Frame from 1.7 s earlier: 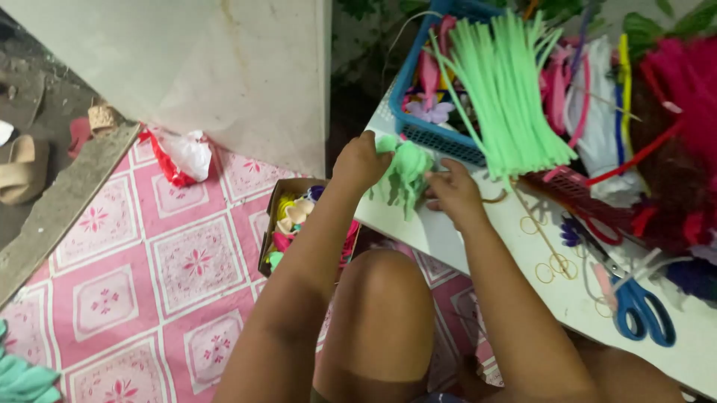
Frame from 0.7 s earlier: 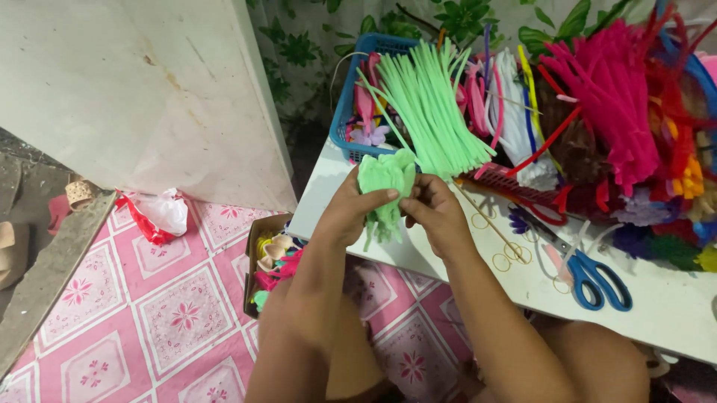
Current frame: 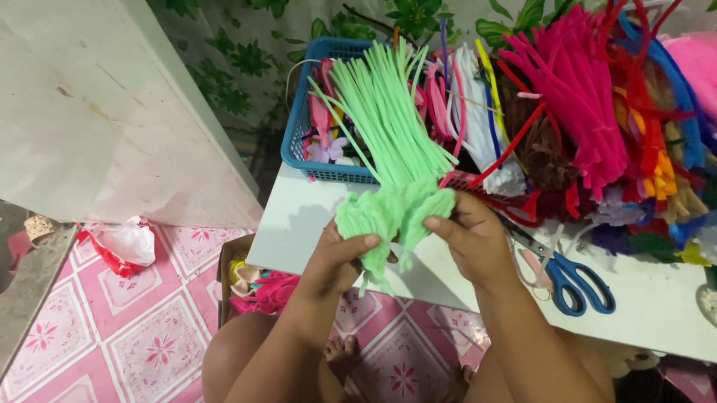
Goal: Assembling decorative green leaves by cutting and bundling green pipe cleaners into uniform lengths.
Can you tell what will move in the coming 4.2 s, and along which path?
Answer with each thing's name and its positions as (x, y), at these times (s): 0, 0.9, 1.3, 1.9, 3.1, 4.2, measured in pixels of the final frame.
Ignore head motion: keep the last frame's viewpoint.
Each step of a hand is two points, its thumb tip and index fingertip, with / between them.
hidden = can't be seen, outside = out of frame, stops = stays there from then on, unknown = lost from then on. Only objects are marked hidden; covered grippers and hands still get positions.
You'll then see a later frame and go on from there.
bunch of green pipe cleaner leaves: (392, 222) (365, 237) (389, 243) (409, 236) (404, 230) (414, 230)
left hand: (377, 240)/(371, 210) (365, 257)/(382, 204) (373, 255)/(378, 208) (378, 242)/(374, 209) (390, 255)/(372, 189) (385, 240)/(376, 198)
right hand: (427, 225)/(431, 205) (456, 216)/(458, 198) (408, 253)/(407, 231) (442, 239)/(435, 209) (404, 241)/(411, 198) (419, 243)/(431, 214)

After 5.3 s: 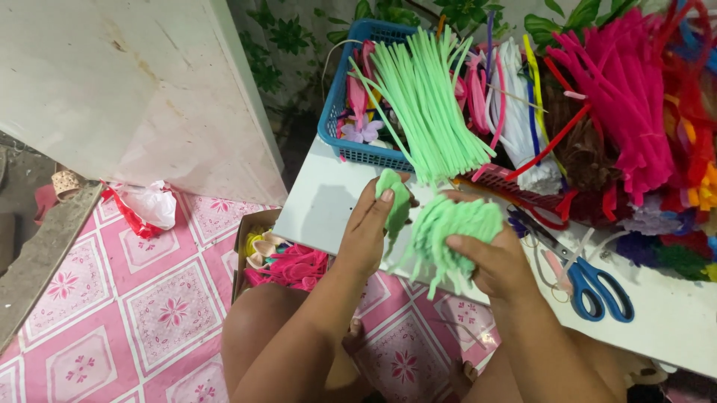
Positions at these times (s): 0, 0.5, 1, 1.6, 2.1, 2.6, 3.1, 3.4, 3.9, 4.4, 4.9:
bunch of green pipe cleaner leaves: (446, 231) (431, 221) (443, 219) (448, 217) (439, 218) (436, 219) (432, 216) (441, 216) (450, 218) (434, 221) (428, 208)
left hand: (388, 190)/(404, 175) (395, 197)/(412, 183) (412, 208)/(424, 200) (417, 207)/(423, 189) (430, 224)/(420, 185) (437, 233)/(420, 185) (429, 227)/(419, 192) (441, 227)/(427, 188) (441, 232)/(435, 183) (449, 248)/(419, 174) (445, 228)/(424, 169)
right hand: (444, 242)/(449, 197) (428, 242)/(436, 211) (446, 223)/(452, 192) (440, 215)/(459, 194) (454, 213)/(457, 179) (468, 214)/(462, 179) (446, 227)/(467, 181) (459, 213)/(469, 171) (455, 221)/(469, 181) (466, 215)/(451, 180) (455, 210)/(448, 171)

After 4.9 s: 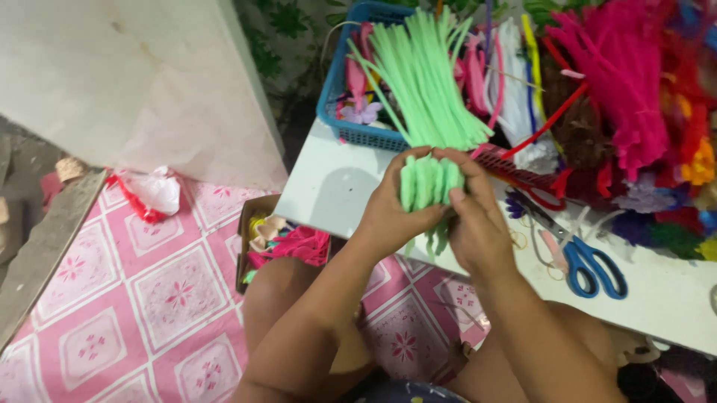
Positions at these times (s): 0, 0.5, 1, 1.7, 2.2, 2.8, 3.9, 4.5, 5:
bunch of green pipe cleaner leaves: (429, 188) (260, 161) (241, 258) (271, 239) (261, 225) (270, 231) (253, 242) stops
left hand: (447, 209)/(425, 150) (275, 190)/(227, 124) (245, 271)/(223, 251) (277, 248)/(279, 230) (277, 238)/(264, 218) (283, 239)/(257, 223) unknown
right hand: (457, 191)/(450, 152) (248, 184)/(243, 116) (399, 230)/(383, 218) (421, 237)/(409, 225) (419, 239)/(409, 226) (421, 244)/(409, 230) (534, 227)/(519, 220) (512, 230)/(498, 224) (477, 192)/(464, 182)

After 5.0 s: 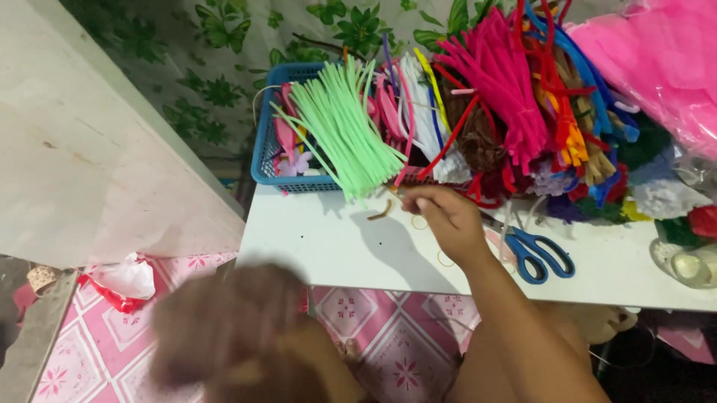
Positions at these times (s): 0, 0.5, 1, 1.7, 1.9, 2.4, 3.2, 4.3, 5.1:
bundle of straight green pipe cleaners: hidden (347, 132) (339, 124) (370, 102) (371, 139) (384, 205) (400, 208) (409, 210) (403, 213)
left hand: (196, 285)/(242, 262) (308, 180)/(319, 173) (308, 178)/(316, 174) (339, 191)/(349, 175) (348, 181)/(352, 170) (410, 229)/(409, 220) (411, 234)/(407, 245) (408, 234)/(411, 239) (412, 231)/(408, 215)
right hand: (420, 201)/(407, 195) (337, 157)/(349, 152) (353, 152)/(357, 138) (375, 133)/(371, 124) (390, 175)/(383, 163) (417, 232)/(413, 207) (426, 212)/(419, 210) (406, 219)/(408, 220) (400, 216)/(406, 218)

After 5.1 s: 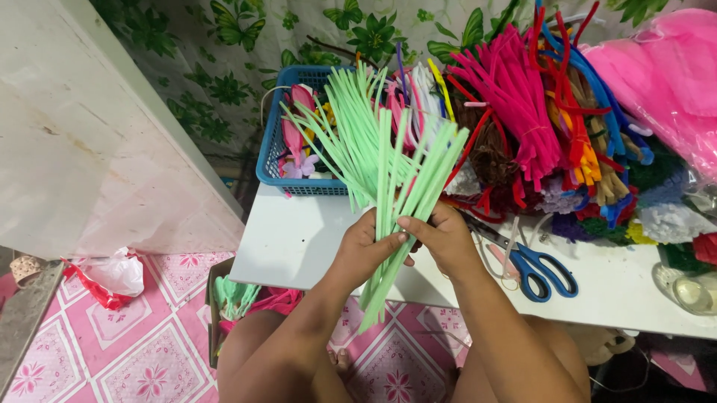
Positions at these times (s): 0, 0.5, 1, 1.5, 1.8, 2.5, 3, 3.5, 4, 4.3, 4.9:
bundle of straight green pipe cleaners: (403, 218) (414, 223) (420, 218) (462, 199) (447, 211) (395, 228) (384, 223) (387, 222) (389, 223) (393, 223) (418, 191)
small bunch of straight green pipe cleaners: hidden (380, 203) (378, 198) (258, 123) (331, 125) (322, 142) (322, 142) (322, 142) (322, 142) (322, 142) hidden
left hand: (411, 236)/(407, 220) (402, 220)/(408, 216) (387, 224)/(388, 213) (278, 131)/(280, 131) (339, 106)/(320, 99) (407, 210)/(408, 221) (377, 197)/(395, 184) (378, 198)/(394, 182) (382, 198)/(393, 181) (378, 200)/(388, 187) (327, 81)/(318, 76)
right hand: (399, 221)/(405, 223) (406, 215)/(407, 220) (409, 211)/(412, 217) (459, 189)/(456, 190) (442, 199)/(443, 201) (392, 242)/(387, 243) (400, 224)/(389, 229) (394, 230)/(390, 232) (385, 238)/(381, 231) (391, 234)/(389, 228) (415, 203)/(408, 196)

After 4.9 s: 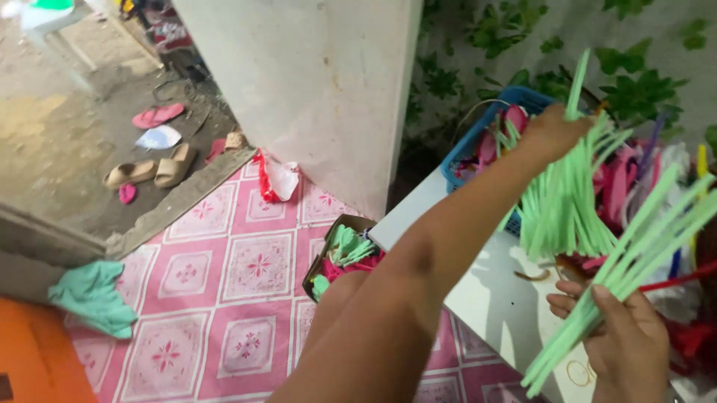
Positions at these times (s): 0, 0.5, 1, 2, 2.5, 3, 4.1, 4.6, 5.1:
bundle of straight green pipe cleaners: (614, 285) (583, 283) (541, 280) (547, 266) (540, 271) (602, 289) (551, 317) (533, 331) (527, 357)
left hand: (588, 124)/(576, 114) (589, 287)/(598, 290) (558, 272)/(580, 272) (570, 271)/(584, 281) (566, 284)/(574, 284) (605, 321)/(600, 318) (600, 290)/(598, 317) (599, 305)/(597, 338) (605, 350)/(597, 378)
right hand: (602, 295)/(596, 282) (569, 309)/(557, 287) (534, 306)/(522, 296) (497, 309)/(492, 311) (488, 314)/(478, 307) (670, 337)/(702, 285) (650, 300)/(638, 257) (639, 316)/(619, 275) (679, 392)/(628, 330)

